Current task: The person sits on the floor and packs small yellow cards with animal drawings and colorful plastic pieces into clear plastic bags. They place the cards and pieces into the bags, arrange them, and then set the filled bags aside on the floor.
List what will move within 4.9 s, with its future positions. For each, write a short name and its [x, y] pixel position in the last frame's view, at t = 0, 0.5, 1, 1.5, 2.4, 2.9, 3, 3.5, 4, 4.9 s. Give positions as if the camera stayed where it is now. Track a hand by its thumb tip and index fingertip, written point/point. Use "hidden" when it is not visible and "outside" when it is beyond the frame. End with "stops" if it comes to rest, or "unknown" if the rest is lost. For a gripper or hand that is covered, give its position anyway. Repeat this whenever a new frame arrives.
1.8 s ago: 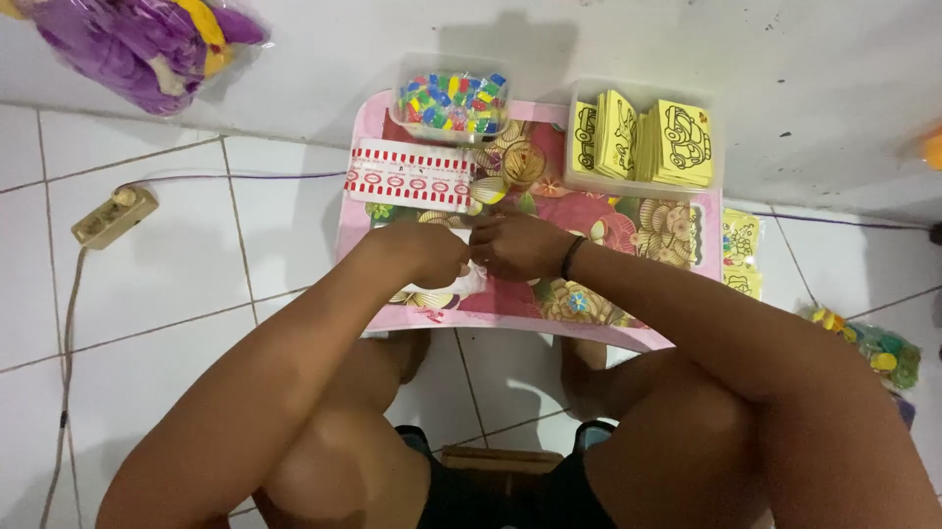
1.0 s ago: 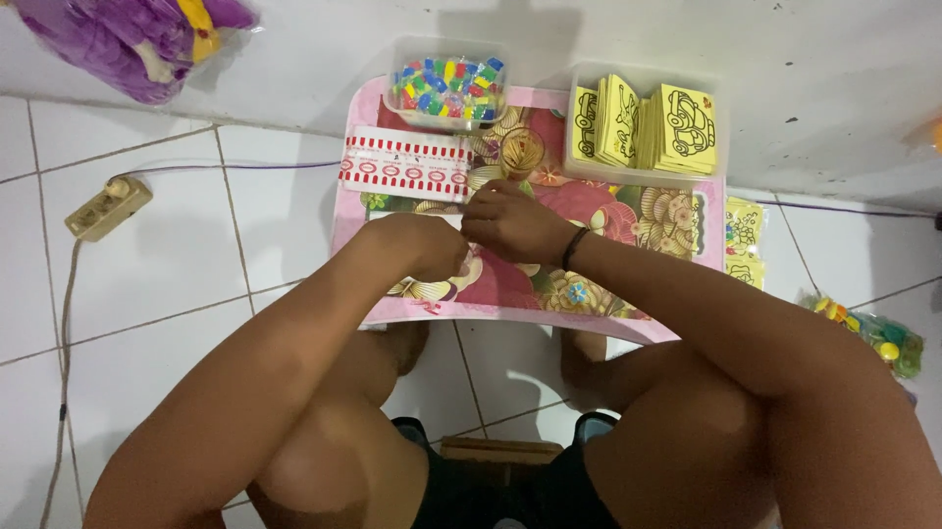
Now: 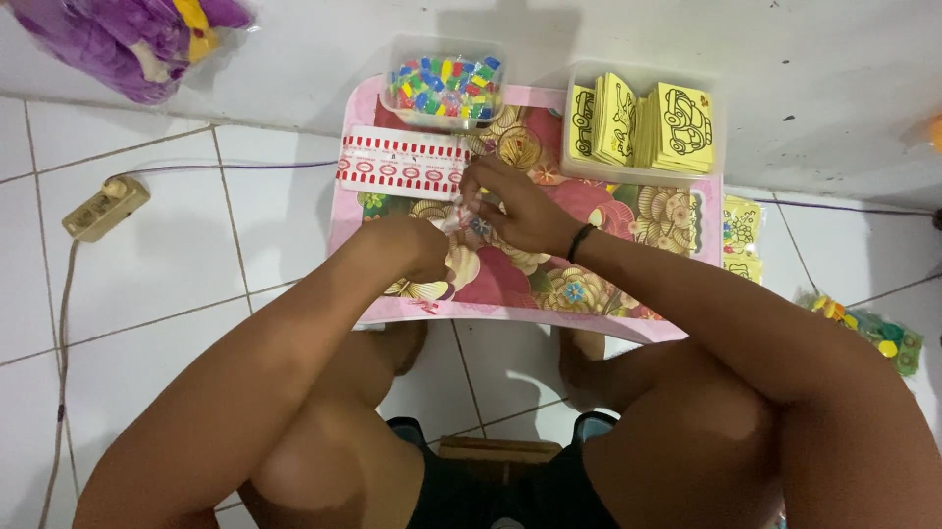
clear plastic bag: [465, 217] [474, 198] [498, 169] [504, 178] [490, 199] [508, 184] [508, 184] [514, 197] [521, 204] [507, 229]
left hand: [442, 275]/[420, 263] [442, 277]/[421, 265] [446, 281]/[422, 267] [454, 293]/[432, 290] [460, 265]/[446, 250] [479, 197]/[473, 175] [464, 195]/[466, 182] [431, 203]/[444, 203] [437, 208]/[449, 211] [454, 244]/[449, 226]
right hand: [468, 204]/[466, 201] [496, 166]/[486, 160] [555, 126]/[554, 115] [534, 141]/[536, 133] [525, 189]/[518, 182] [541, 168]/[534, 157] [534, 175]/[531, 161] [582, 208]/[580, 196] [596, 222]/[614, 201] [547, 222]/[552, 218]

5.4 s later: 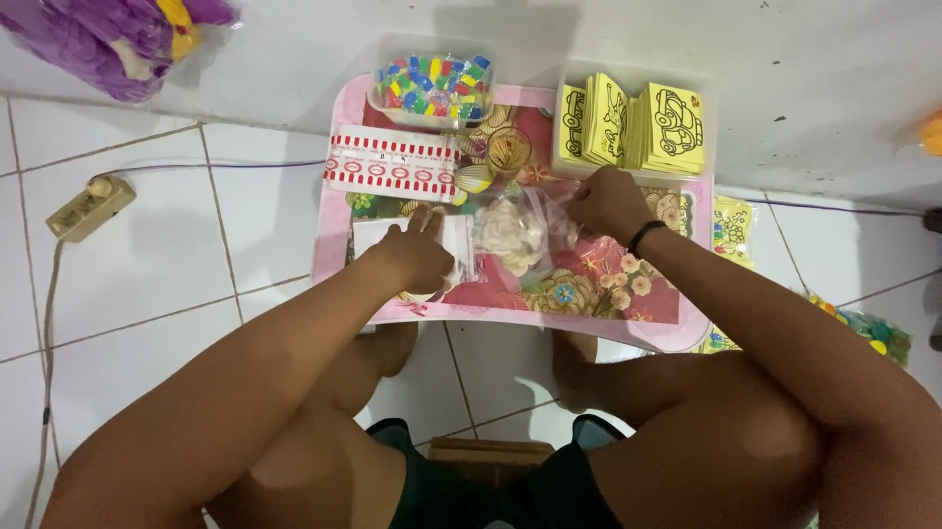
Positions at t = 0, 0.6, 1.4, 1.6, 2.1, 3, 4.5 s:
clear plastic bag: [527, 220] [532, 220] [507, 232] [512, 229] [523, 228] [563, 201] [552, 160]
stack of clear plastic bags: [415, 247] [415, 279] [421, 250] [421, 250] [426, 252] [430, 259] [430, 259]
left hand: [440, 283]/[447, 271] [433, 276]/[419, 266] [435, 256]/[424, 222] [439, 259]/[432, 226] [443, 262]/[444, 233] [558, 227]/[555, 180] [537, 197]/[515, 191]
right hand: [573, 212]/[572, 212] [588, 210]/[585, 213] [521, 221]/[537, 221] [531, 187]/[554, 233] [575, 224]/[571, 199] [590, 224]/[586, 164] [586, 170]/[592, 165]

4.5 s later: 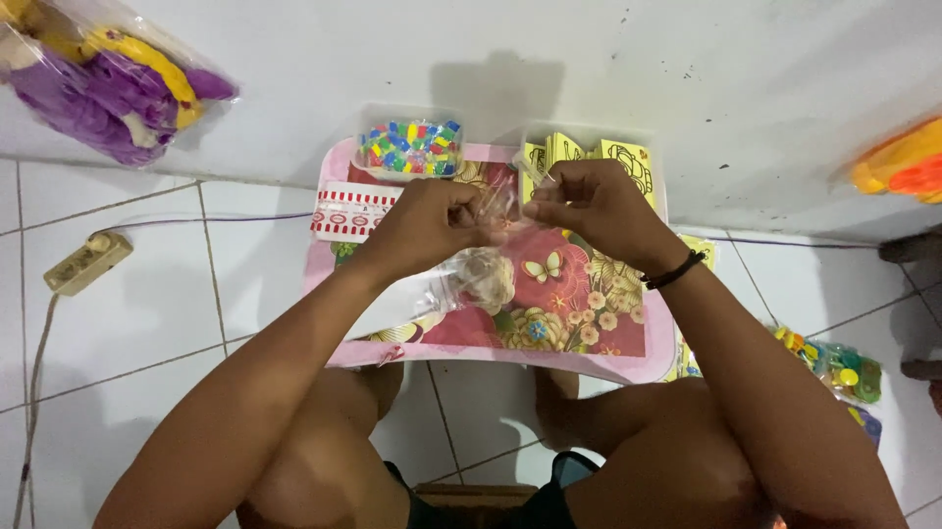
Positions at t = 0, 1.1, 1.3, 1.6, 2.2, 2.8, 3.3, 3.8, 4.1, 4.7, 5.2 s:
clear plastic bag: [503, 206] [499, 195] [490, 197] [488, 198] [490, 203] [484, 197] [483, 191] [481, 187] [480, 186] [475, 190] [481, 201]
yellow deer drawing card: hidden hidden hidden hidden hidden [550, 150] [571, 130] [592, 109] [584, 115] [558, 142] [542, 163]
left hand: [492, 238]/[474, 234] [485, 223]/[485, 199] [479, 229]/[479, 202] [471, 230]/[477, 206] [469, 232]/[475, 206] [465, 230]/[467, 204] [471, 224]/[470, 198] [475, 216]/[477, 192] [474, 216]/[478, 190] [477, 217]/[483, 195] [477, 212]/[484, 195]
right hand: [534, 213]/[539, 209] [545, 160]/[543, 173] [563, 162]/[564, 152] [563, 206]/[568, 185] [555, 208]/[565, 199] [586, 167]/[577, 142] [616, 138]/[636, 96] [636, 130]/[634, 106] [633, 133]/[628, 117] [611, 147]/[604, 131] [597, 157]/[583, 136]

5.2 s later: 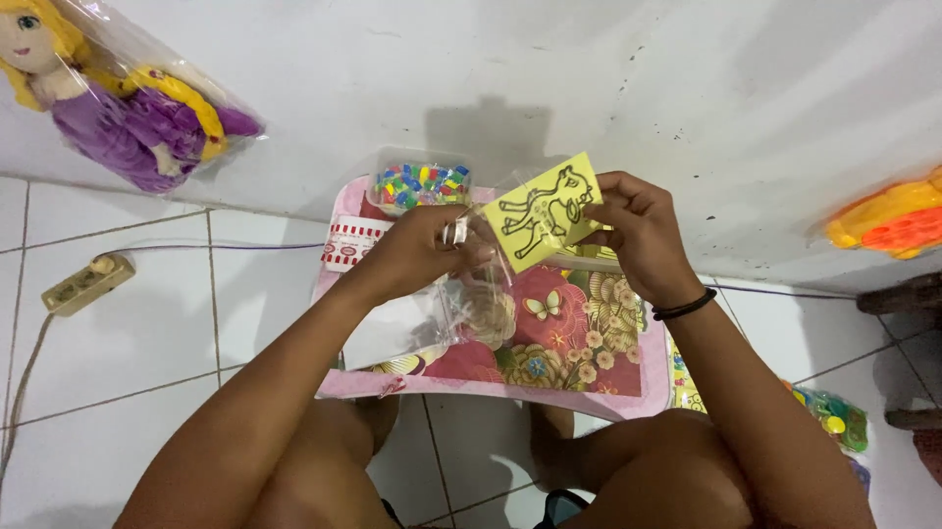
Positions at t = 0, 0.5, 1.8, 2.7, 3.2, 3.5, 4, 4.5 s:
clear plastic bag: [486, 244] [513, 225] [512, 244] [501, 254] [501, 258] [504, 258] [535, 206] [519, 233]
yellow deer drawing card: [542, 212] [519, 229] [496, 258] [483, 272] [482, 273] [485, 272] [515, 216] [501, 249]
left hand: [482, 254]/[488, 238] [491, 263]/[495, 247] [492, 255]/[495, 246] [496, 252]/[500, 247] [497, 257]/[502, 240] [501, 257]/[505, 238] [475, 208]/[488, 198] [479, 233]/[491, 221]
right hand: [592, 210]/[580, 190] [566, 219]/[568, 192] [564, 219]/[547, 223] [533, 259]/[524, 244] [525, 259]/[522, 247] [527, 255]/[522, 251] [573, 201]/[567, 201] [552, 228]/[548, 222]

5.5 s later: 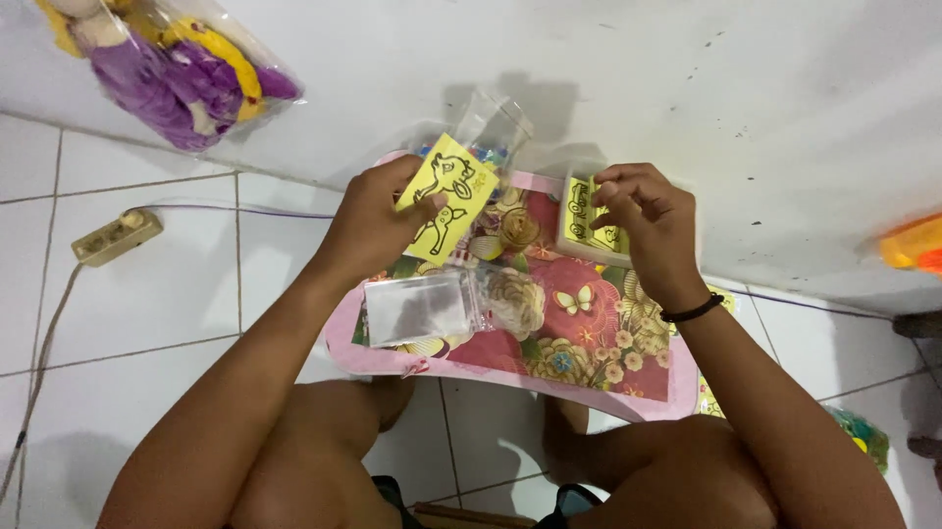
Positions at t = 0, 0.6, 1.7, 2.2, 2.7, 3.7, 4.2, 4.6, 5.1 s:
clear plastic bag: [464, 176] [424, 167] [407, 167] [407, 168] [417, 172] [461, 188] [514, 225] [524, 253] [521, 279]
yellow deer drawing card: [446, 198] [412, 190] [397, 189] [397, 191] [405, 195] [443, 208] [489, 241] [497, 266] [496, 286]
small packet of colorful pieces: hidden hidden hidden hidden hidden [519, 173] [583, 191] [611, 227] [592, 266]
left hand: [435, 204]/[441, 192] [401, 191]/[412, 177] [384, 186]/[392, 170] [387, 191]/[392, 171] [393, 192]/[399, 171] [428, 206]/[440, 184] [476, 235]/[496, 215] [493, 259]/[513, 237] [498, 274]/[519, 248]
right hand: [605, 184]/[597, 203] [519, 242]/[517, 234] [469, 170]/[474, 160] [468, 166]/[480, 155] [481, 153]/[495, 167] [535, 174]/[536, 173] [609, 194]/[597, 188] [629, 226]/[617, 229] [615, 259]/[603, 256]

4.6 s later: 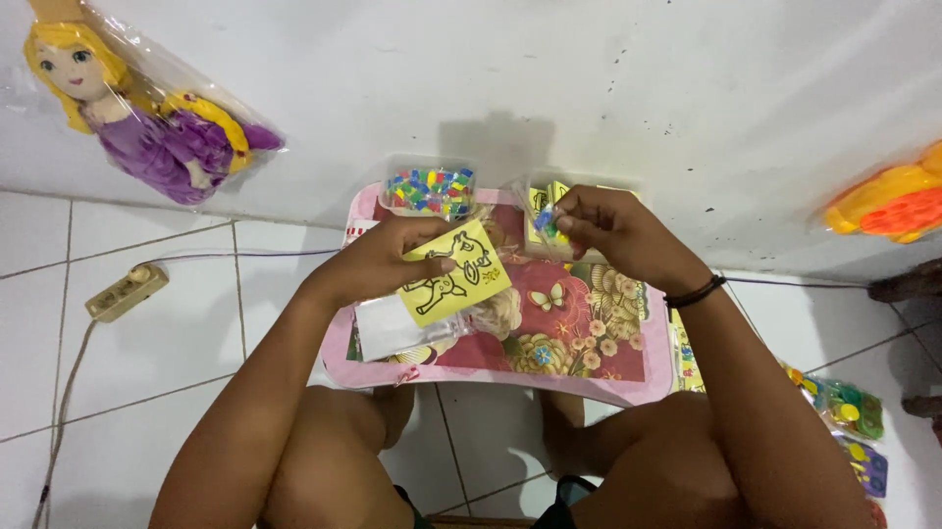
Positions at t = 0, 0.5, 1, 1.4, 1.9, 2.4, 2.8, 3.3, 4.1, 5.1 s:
clear plastic bag: [474, 257] [476, 281] [491, 289] [502, 288] [501, 285] stops
yellow deer drawing card: [452, 272] [454, 289] [471, 299] [482, 298] [483, 295] [481, 290] stops
small packet of colorful pieces: [549, 225] [537, 261] [518, 273] [519, 273] [505, 277] [509, 271] [506, 275] [505, 277] [499, 273] [497, 269]
left hand: [445, 265]/[464, 244] [452, 279]/[473, 254] [463, 287]/[486, 261] [474, 288]/[494, 264] [478, 289]/[498, 256] [477, 276]/[495, 251] [486, 281]/[495, 258] [480, 279]/[492, 261] stops
right hand: [564, 221]/[555, 225] [556, 252]/[546, 251] [535, 271]/[545, 258] [549, 265]/[543, 260] [535, 268]/[529, 258] [541, 264]/[539, 254] [538, 264]/[538, 259] [538, 262]/[535, 258] [530, 271]/[531, 270] [526, 275]/[531, 274]

